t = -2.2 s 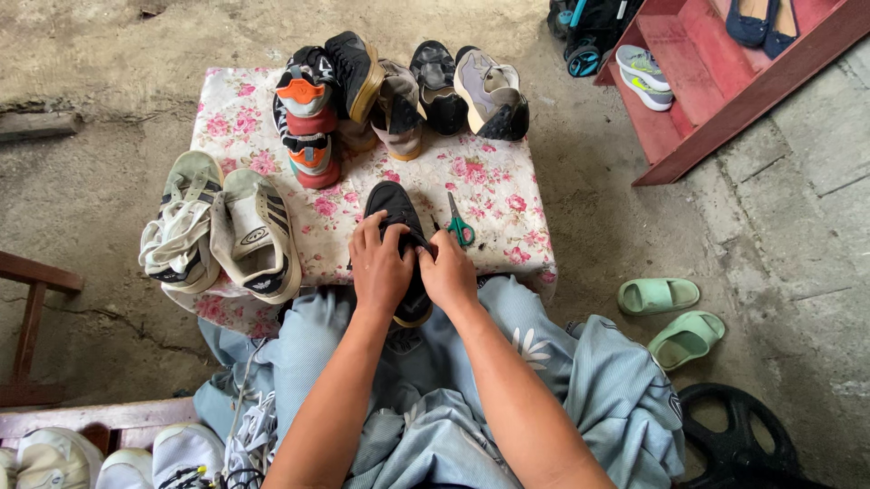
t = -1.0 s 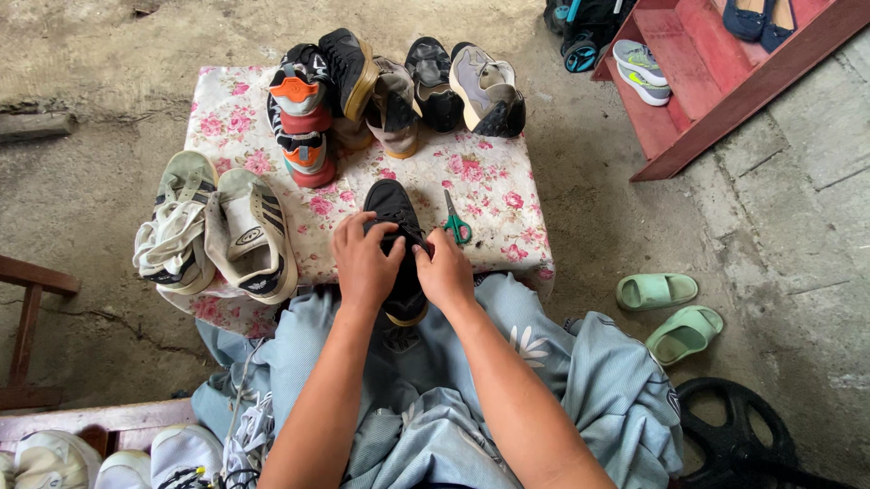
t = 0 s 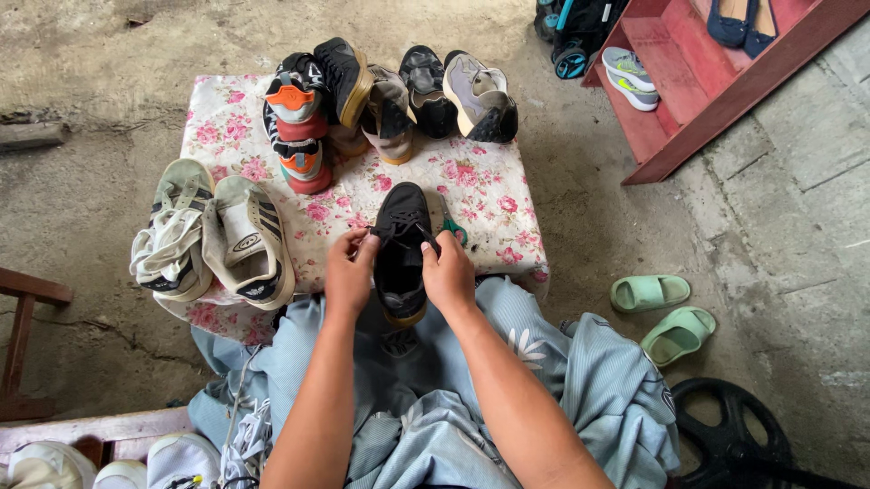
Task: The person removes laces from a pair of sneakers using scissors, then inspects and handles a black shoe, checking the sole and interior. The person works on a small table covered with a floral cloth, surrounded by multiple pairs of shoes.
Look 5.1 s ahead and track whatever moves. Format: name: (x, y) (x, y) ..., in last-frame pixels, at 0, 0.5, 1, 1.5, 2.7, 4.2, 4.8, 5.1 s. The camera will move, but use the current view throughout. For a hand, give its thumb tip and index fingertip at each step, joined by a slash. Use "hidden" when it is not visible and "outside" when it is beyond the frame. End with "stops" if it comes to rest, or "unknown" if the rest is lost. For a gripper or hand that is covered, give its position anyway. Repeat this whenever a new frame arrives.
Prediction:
pale green striped sneaker with white laces: (174, 230) (174, 230) (174, 230) (174, 230) (174, 225) outside outside outside
pale green striped sneaker without laces: (249, 242) (249, 242) (249, 242) (249, 242) (246, 235) outside outside outside
left hand: (372, 241)/(363, 234) (390, 255)/(381, 236) (389, 253)/(382, 234) (383, 258)/(374, 235) (235, 243)/(191, 230) outside outside outside
right hand: (425, 243)/(439, 248) (429, 239)/(439, 243) (429, 233)/(435, 236) (420, 251)/(432, 226) (242, 295)/(245, 275) outside outside outside

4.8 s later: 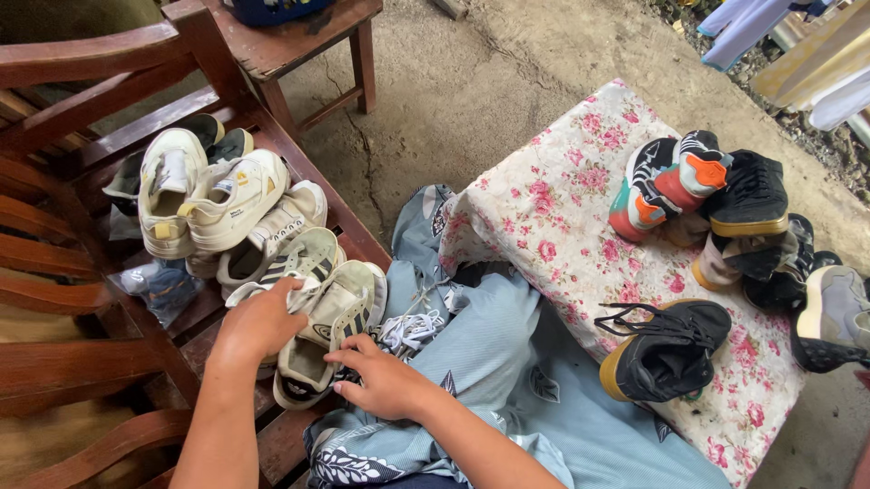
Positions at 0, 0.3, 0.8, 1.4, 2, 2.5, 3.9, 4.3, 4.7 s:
black sneaker with gum sole: (666, 350) (666, 350) (666, 350) (665, 350) (636, 345) (637, 347) (638, 361) (633, 352) (631, 356)
pale green striped sneaker without laces: (330, 330) (331, 330) (354, 311) stops
black shoelace: (646, 322) (646, 322) (646, 322) (646, 322) (646, 322) (630, 325) (568, 306) (594, 309) (609, 326)
left hand: (302, 321)/(294, 283) (309, 324)/(290, 283) (393, 291)/(381, 248) (665, 358)/(674, 317) (623, 346)/(623, 321) (620, 350)/(625, 332) (571, 273)/(558, 244) (614, 368)/(616, 323) (617, 360)/(620, 338)
right hand: (338, 389)/(327, 358) (343, 382)/(333, 355) (415, 338)/(409, 316) (701, 378)/(711, 365) (660, 367)/(673, 359) (646, 373)/(666, 352) (652, 379)/(667, 368) (649, 371)/(663, 357) (642, 356)/(658, 349)

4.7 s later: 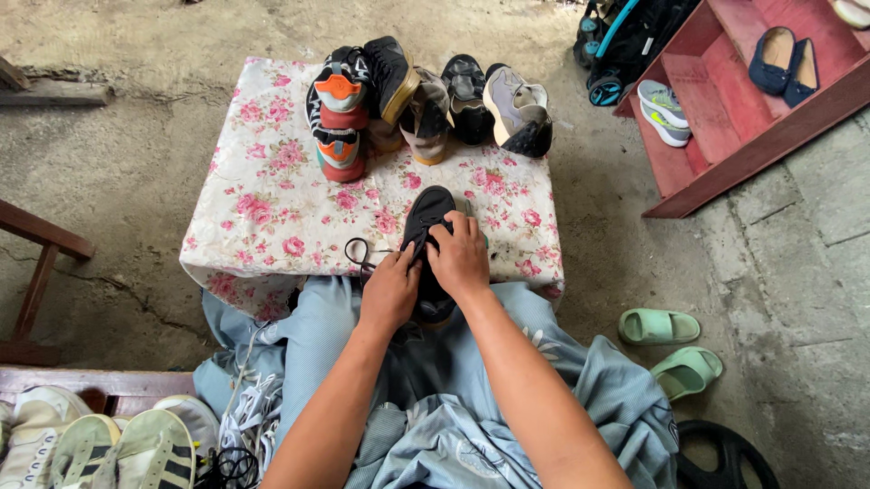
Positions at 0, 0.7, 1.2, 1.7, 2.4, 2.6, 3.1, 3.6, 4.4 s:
black shoelace: (394, 244) (454, 230) (430, 227) (451, 229) (437, 224) (452, 225) (439, 228) (448, 229) (470, 214)
left hand: (417, 264)/(411, 244) (413, 258)/(405, 235) (415, 261)/(407, 239) (412, 260)/(404, 239) (413, 261)/(404, 240) (414, 261)/(404, 240) (412, 261)/(403, 241) (406, 255)/(399, 238) (388, 239)/(382, 231)
right hand: (428, 244)/(431, 231) (479, 225)/(482, 215) (428, 249)/(429, 238) (479, 225)/(486, 218) (443, 232)/(444, 230) (479, 221)/(484, 223) (440, 237)/(448, 220) (468, 218)/(475, 216) (452, 235)/(461, 241)

